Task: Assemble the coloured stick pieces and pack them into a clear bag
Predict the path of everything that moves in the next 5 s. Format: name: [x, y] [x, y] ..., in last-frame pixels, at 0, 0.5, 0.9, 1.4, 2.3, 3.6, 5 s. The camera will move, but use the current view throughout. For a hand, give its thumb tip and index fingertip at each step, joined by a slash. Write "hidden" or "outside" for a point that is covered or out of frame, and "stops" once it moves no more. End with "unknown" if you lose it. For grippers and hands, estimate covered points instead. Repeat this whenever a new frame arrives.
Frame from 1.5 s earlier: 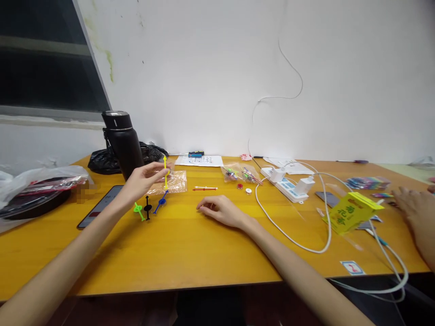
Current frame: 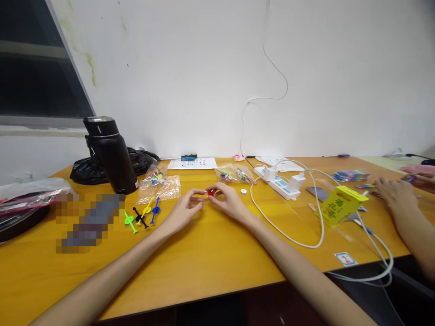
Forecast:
red disc: [211, 192] [201, 200] [201, 201] [196, 195] [189, 190] [200, 194] [196, 197]
red stick: hidden hidden hidden [204, 197] [199, 201] [195, 196] [191, 198]
left hand: [206, 202]/[207, 195] [205, 204]/[201, 198] [205, 204]/[202, 197] [200, 195]/[197, 191] [191, 190]/[189, 186] [202, 202]/[202, 189] [198, 201]/[199, 194]
right hand: [211, 197]/[207, 193] [210, 190]/[205, 189] [208, 195]/[201, 193] [207, 200]/[208, 201] [207, 200]/[208, 201] [204, 195]/[202, 196] [201, 199]/[201, 206]

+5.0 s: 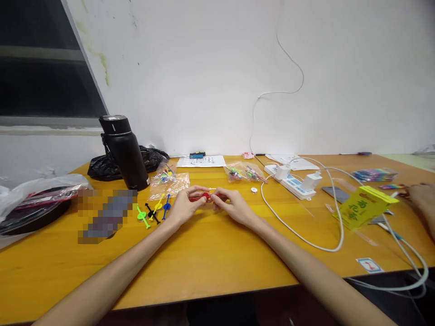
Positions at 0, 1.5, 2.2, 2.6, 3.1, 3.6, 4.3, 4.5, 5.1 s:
red disc: [206, 196] [136, 219] [135, 224] stops
red stick: [201, 197] hidden hidden [126, 232] stops
white disc: [254, 189] [254, 189] [227, 191] [213, 192] [209, 194] [201, 188] stops
white stick: [212, 189] [212, 189] [212, 189] [214, 192] [216, 194] [210, 212] [212, 208] [213, 207] [218, 186]
left hand: [208, 200]/[209, 192] [141, 219]/[136, 216] [143, 218]/[141, 216] [215, 199]/[214, 195] [212, 194]/[209, 191] [205, 188]/[203, 185] stops
right hand: [212, 197]/[212, 204] [210, 206]/[207, 213] [248, 193]/[245, 189] [217, 195]/[216, 193] [221, 195]/[218, 193] [211, 210]/[211, 209] [215, 205]/[216, 205] [217, 204]/[219, 204] [222, 189]/[219, 188]

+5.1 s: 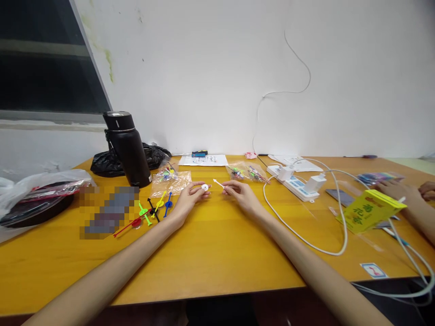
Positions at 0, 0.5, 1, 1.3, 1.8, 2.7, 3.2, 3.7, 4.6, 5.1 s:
white disc: [205, 187] [214, 191] [213, 192] [211, 191] [208, 189] [183, 185] [145, 189] [147, 197] stops
white stick: [220, 185] [216, 192] [211, 192] [210, 190] [208, 190] [183, 187] [144, 190] [146, 197] stops
left hand: [208, 187]/[205, 184] [217, 196]/[214, 187] [217, 196]/[215, 187] [217, 194]/[215, 188] [213, 190]/[210, 185] [185, 184]/[184, 181] [146, 188]/[143, 188] [150, 195]/[146, 197] [196, 183]/[190, 189] [211, 211]/[201, 217]
right hand: [224, 188]/[222, 187] [218, 194]/[216, 194] [216, 195]/[217, 196] [215, 196]/[214, 198] [214, 197]/[213, 203] [211, 211]/[209, 215] [210, 211]/[209, 216] [211, 211]/[209, 216] [218, 199]/[219, 206] [220, 196]/[229, 206]

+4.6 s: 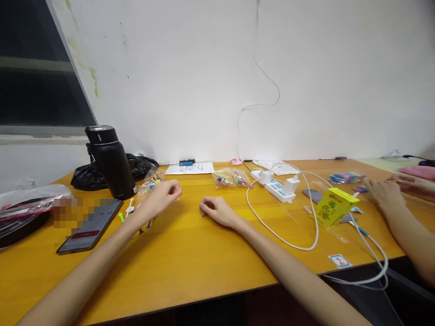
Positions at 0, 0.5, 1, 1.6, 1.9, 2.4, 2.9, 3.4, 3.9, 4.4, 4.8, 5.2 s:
clear plastic bag: [147, 193] [147, 193] [147, 193] [153, 191] [158, 186] [175, 187] [183, 231] [186, 233] [182, 234] [190, 200] [188, 201] [184, 204]
left hand: [179, 191]/[172, 198] [194, 218]/[184, 225] [188, 208]/[188, 203] [188, 210]/[183, 198] [187, 210]/[183, 195] [191, 205]/[198, 197] [195, 214]/[199, 196] [198, 229]/[198, 199] [197, 228]/[201, 196] [199, 219]/[192, 186] [195, 219]/[192, 187] [194, 218]/[194, 186]
right hand: [200, 206]/[202, 213] [203, 203]/[213, 212] [203, 202]/[212, 214] [204, 202]/[212, 214] [203, 203]/[212, 213] [204, 198]/[201, 195] [201, 206]/[202, 205] [203, 209]/[201, 204] [204, 210]/[203, 208] [207, 195]/[207, 195] [207, 196]/[204, 198] [204, 199]/[199, 199]

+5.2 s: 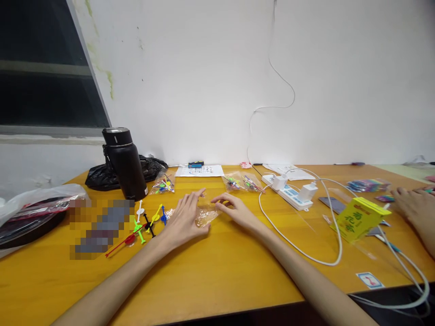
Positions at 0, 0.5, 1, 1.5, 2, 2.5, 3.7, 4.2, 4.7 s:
clear plastic bag: [205, 212] [203, 217] [207, 210] [207, 207] [206, 205] [205, 204] [190, 183] [192, 181] [190, 184]
blue stick with disc: [164, 217] [164, 217] [164, 217] [164, 217] [164, 217] [164, 217] hidden hidden [182, 219]
left hand: [207, 224]/[207, 190] [210, 228]/[211, 194] [208, 227]/[206, 190] [204, 220]/[204, 188] [202, 216]/[203, 187] [201, 213]/[201, 194] [191, 195]/[181, 177] stops
right hand: [217, 204]/[212, 203] [211, 214]/[209, 213] [215, 206]/[214, 209] [223, 192]/[217, 197] [216, 202]/[214, 203] [218, 202]/[216, 202] unknown

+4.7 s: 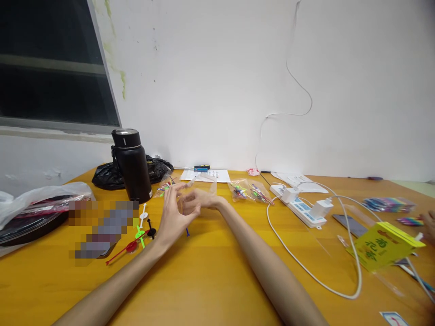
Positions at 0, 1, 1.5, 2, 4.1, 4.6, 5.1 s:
clear plastic bag: [197, 193] [191, 192] [191, 203] [185, 194] hidden hidden [202, 206]
blue stick with disc: [187, 231] [212, 161] [192, 202] [184, 199] hidden hidden [198, 213]
black stick with disc: [151, 232] [151, 232] [151, 232] [151, 232] hidden hidden [188, 176]
right hand: [180, 205]/[181, 205] [222, 150]/[218, 151] [209, 154]/[203, 158] [184, 209]/[182, 211] [140, 244]/[147, 241] [172, 221]/[165, 218] [202, 166]/[193, 168]

